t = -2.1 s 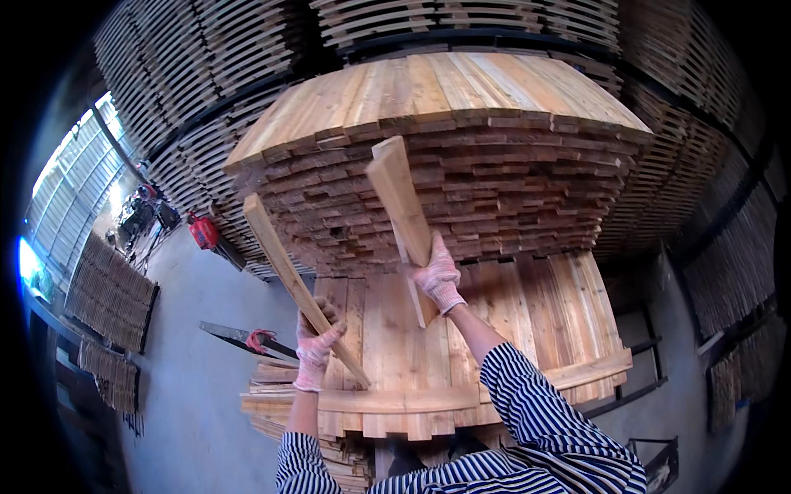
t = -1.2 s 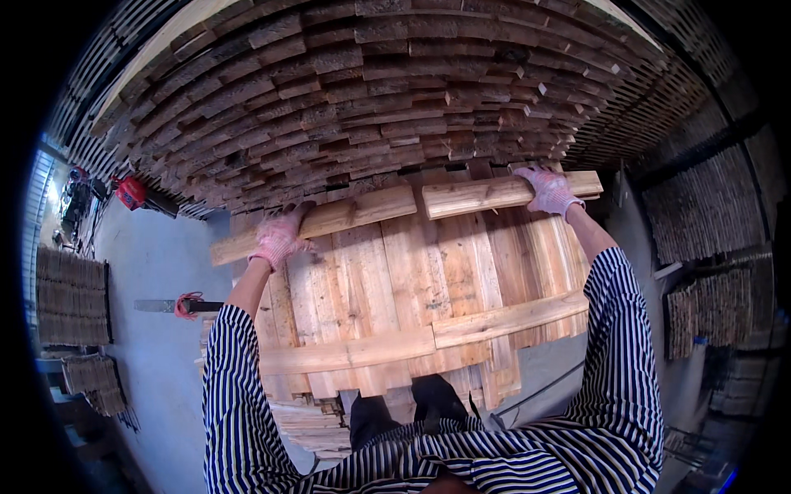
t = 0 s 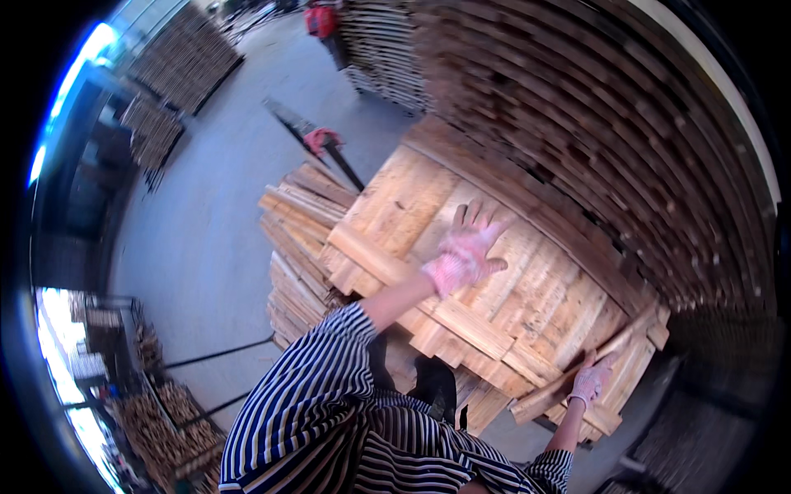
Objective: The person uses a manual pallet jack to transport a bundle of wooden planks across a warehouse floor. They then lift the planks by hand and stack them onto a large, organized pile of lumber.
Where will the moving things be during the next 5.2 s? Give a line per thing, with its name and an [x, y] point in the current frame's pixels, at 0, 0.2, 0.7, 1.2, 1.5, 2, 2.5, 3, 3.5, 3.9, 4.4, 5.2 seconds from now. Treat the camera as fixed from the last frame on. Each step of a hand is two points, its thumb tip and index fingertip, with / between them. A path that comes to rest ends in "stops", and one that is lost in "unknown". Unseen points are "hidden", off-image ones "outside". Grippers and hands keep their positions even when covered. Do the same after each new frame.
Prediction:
bundle of wooden planks: [303, 210] [303, 210] [303, 210] [304, 215] [304, 216] [258, 199] [225, 133] [431, 147] [471, 231] [491, 271] [424, 225] [417, 208]
left hand: [502, 259]/[504, 210] [338, 246]/[312, 230] [305, 268]/[306, 271] [317, 217]/[306, 238] [320, 216]/[317, 228] [258, 214]/[262, 211] [242, 195]/[247, 175] [412, 200]/[422, 158] [447, 209]/[440, 177] [464, 224]/[441, 176] [409, 195]/[397, 167] [406, 183]/[397, 153]
right hand: [594, 356]/[618, 356] [565, 323]/[592, 309] [269, 245]/[282, 226] [329, 222]/[338, 198] [331, 220]/[340, 201] [274, 208]/[288, 190] [240, 182]/[268, 132] [430, 208]/[471, 163] [493, 287]/[537, 259] [543, 306]/[579, 298] [444, 229]/[476, 220] [482, 231]/[507, 216]

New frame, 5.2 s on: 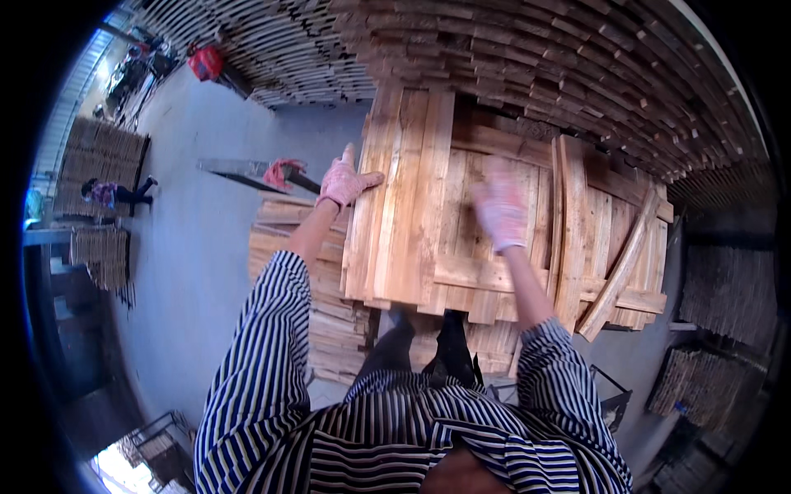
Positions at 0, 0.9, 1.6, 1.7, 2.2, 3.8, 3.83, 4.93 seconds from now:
narrow wooden slat: [625, 266] [625, 266] [631, 253] [621, 247] [506, 227] hidden hidden hidden
bundle of wooden planks: [398, 198] [406, 196] [397, 179] stops
bundle of wooden planks: hidden hidden hidden hidden hidden [296, 277] [301, 283] [175, 212]
left hand: [378, 180]/[350, 155] [373, 203]/[369, 198] [368, 203]/[367, 195] [367, 202]/[366, 195] [368, 199]/[337, 181] [314, 296]/[320, 297] [314, 295]/[322, 296] [227, 292]/[219, 260]
right hand: [477, 190]/[494, 166] [538, 213]/[559, 191] [617, 246]/[639, 240] [595, 237]/[620, 224] [494, 191]/[520, 178] [323, 300]/[328, 274] [324, 298]/[329, 274] [288, 339]/[283, 240]

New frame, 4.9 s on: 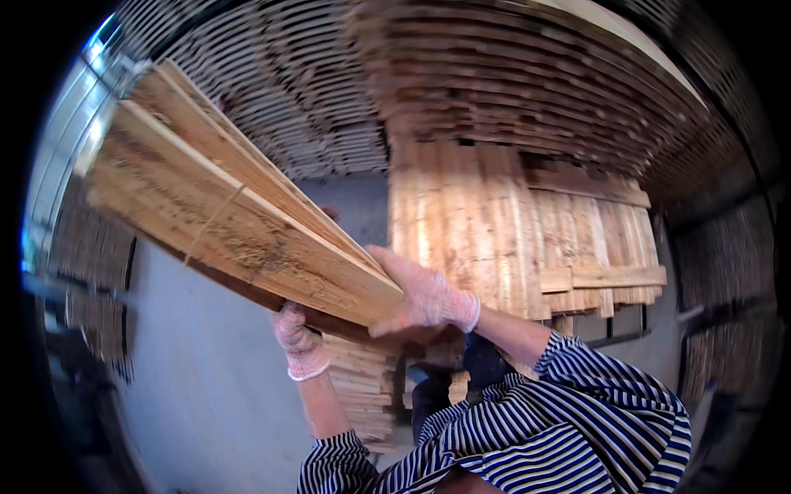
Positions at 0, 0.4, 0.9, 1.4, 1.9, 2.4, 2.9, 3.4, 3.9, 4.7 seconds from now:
bundle of wooden planks: [253, 216] [455, 155] [559, 235] [534, 238] [533, 240] [533, 231] [558, 229] [571, 229] [568, 229] [575, 232]
left hand: [297, 302]/[286, 275] [455, 217]/[447, 188] [501, 197]/[509, 210] [469, 197]/[479, 213] [522, 207]/[515, 224] [500, 194]/[513, 212] [546, 204]/[546, 219] [532, 200]/[543, 221] [529, 198]/[542, 219] [586, 280]/[587, 234]
right hand: [372, 334]/[364, 246] [473, 243]/[488, 176] [615, 230]/[618, 224] [585, 235]/[597, 212] [519, 231]/[538, 210] [554, 219]/[562, 209] [562, 233]/[566, 219] [588, 234]/[598, 218] [590, 223]/[597, 213] [620, 228]/[626, 219]

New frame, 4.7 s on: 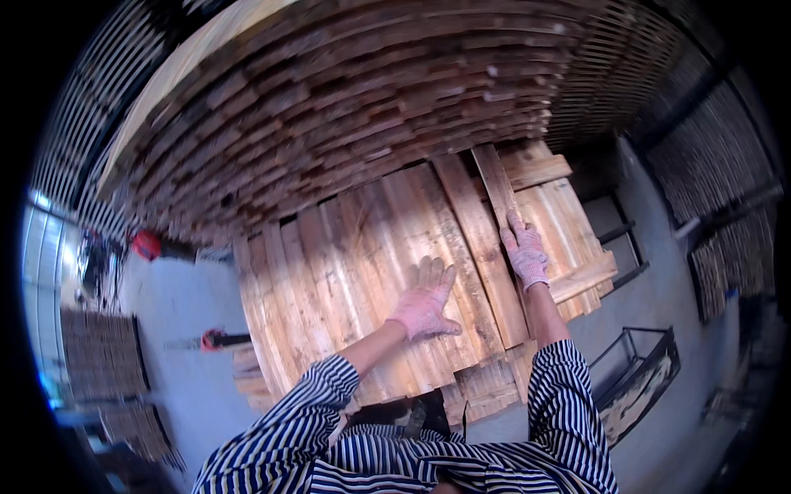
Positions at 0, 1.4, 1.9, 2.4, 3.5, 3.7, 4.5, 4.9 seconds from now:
bundle of wooden planks: hidden [292, 416] [295, 417] [282, 415] [261, 465] [247, 469] [113, 379] [195, 325]
left hand: [459, 330]/[449, 268] [323, 446]/[333, 446] [316, 421]/[324, 418] [303, 420]/[306, 413] [328, 464]/[319, 460] [292, 474]/[284, 465] [161, 430]/[147, 400] [221, 378]/[211, 339]
right hand: [505, 232]/[515, 212] [342, 420]/[351, 401] [342, 399]/[353, 379] [322, 401]/[322, 400] [284, 450]/[289, 445] [277, 462]/[276, 452] [196, 404]/[179, 366] [267, 354]/[240, 312]

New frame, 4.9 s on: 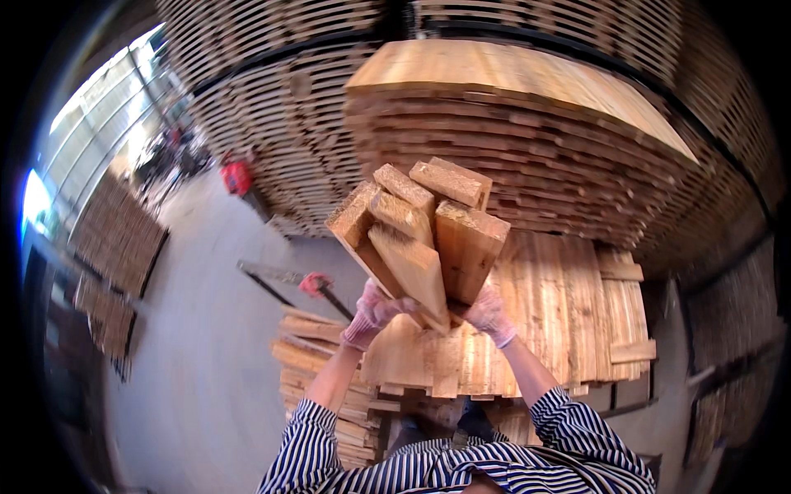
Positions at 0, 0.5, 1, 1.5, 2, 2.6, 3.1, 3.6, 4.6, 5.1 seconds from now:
bundle of wooden planks: [423, 241] [513, 299] [541, 327] [527, 325] [527, 324] [524, 320] [548, 320] [597, 316] [606, 315] [612, 341]
left hand: [407, 297]/[401, 264] [464, 282]/[477, 279] [525, 296]/[538, 302] [525, 288]/[533, 295] [531, 288]/[532, 295] [524, 285]/[531, 296] [542, 284]/[548, 288] [587, 290]/[594, 298] [595, 292]/[593, 298] [606, 317]/[602, 324]
right hand: [446, 302]/[448, 258] [528, 321]/[537, 292] [577, 331]/[601, 313] [615, 318]/[624, 300] [618, 312]/[624, 307] [624, 303]/[630, 293] [599, 301]/[601, 290] [646, 306]/[648, 300] [622, 295]/[626, 291] [615, 342]/[600, 335]

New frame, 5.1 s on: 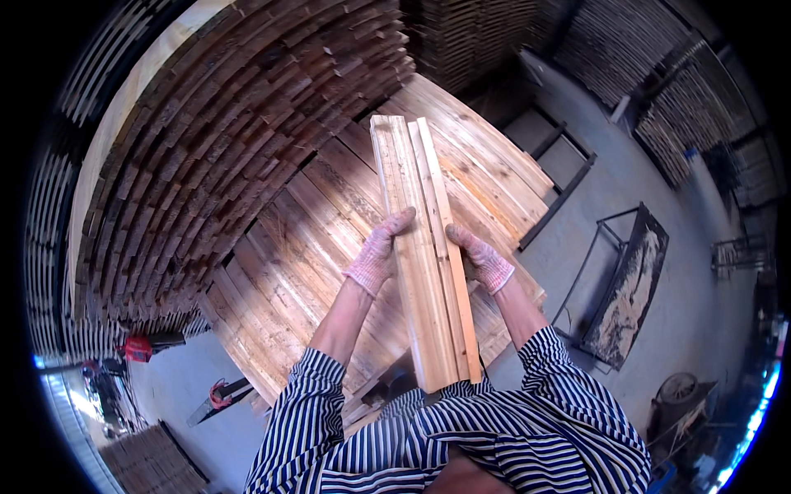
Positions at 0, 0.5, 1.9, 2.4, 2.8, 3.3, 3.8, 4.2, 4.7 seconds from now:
bundle of wooden planks: [426, 253] [461, 277] hidden hidden hidden hidden hidden hidden hidden
narrow orange wooden slat: [452, 247] [510, 258] [462, 234] [437, 225] [450, 214] [642, 410] hidden hidden hidden
pale wooden plank: hidden [502, 244] [459, 218] [425, 178] [394, 169] [394, 169] [394, 169] [383, 176] [436, 216]
flat wooden plank: hidden [441, 281] [310, 356] [322, 356] [330, 343] [321, 355] [312, 367] [305, 376] [302, 384]
pale wooden plank: hidden hidden [328, 359] [336, 362] hidden hidden hidden [339, 347] [339, 347]
left hand: [410, 212]/[421, 211] [468, 255]/[470, 255] [317, 372]/[298, 344] [327, 376]/[308, 352] [324, 373]/[301, 350] unknown
right hand: [444, 232]/[432, 223] [476, 281]/[477, 266] [483, 234]/[458, 202] [432, 185]/[404, 161] [438, 245]/[425, 231] [605, 380]/[612, 373] [396, 211]/[381, 184] [396, 189]/[365, 166] [460, 214]/[421, 206]

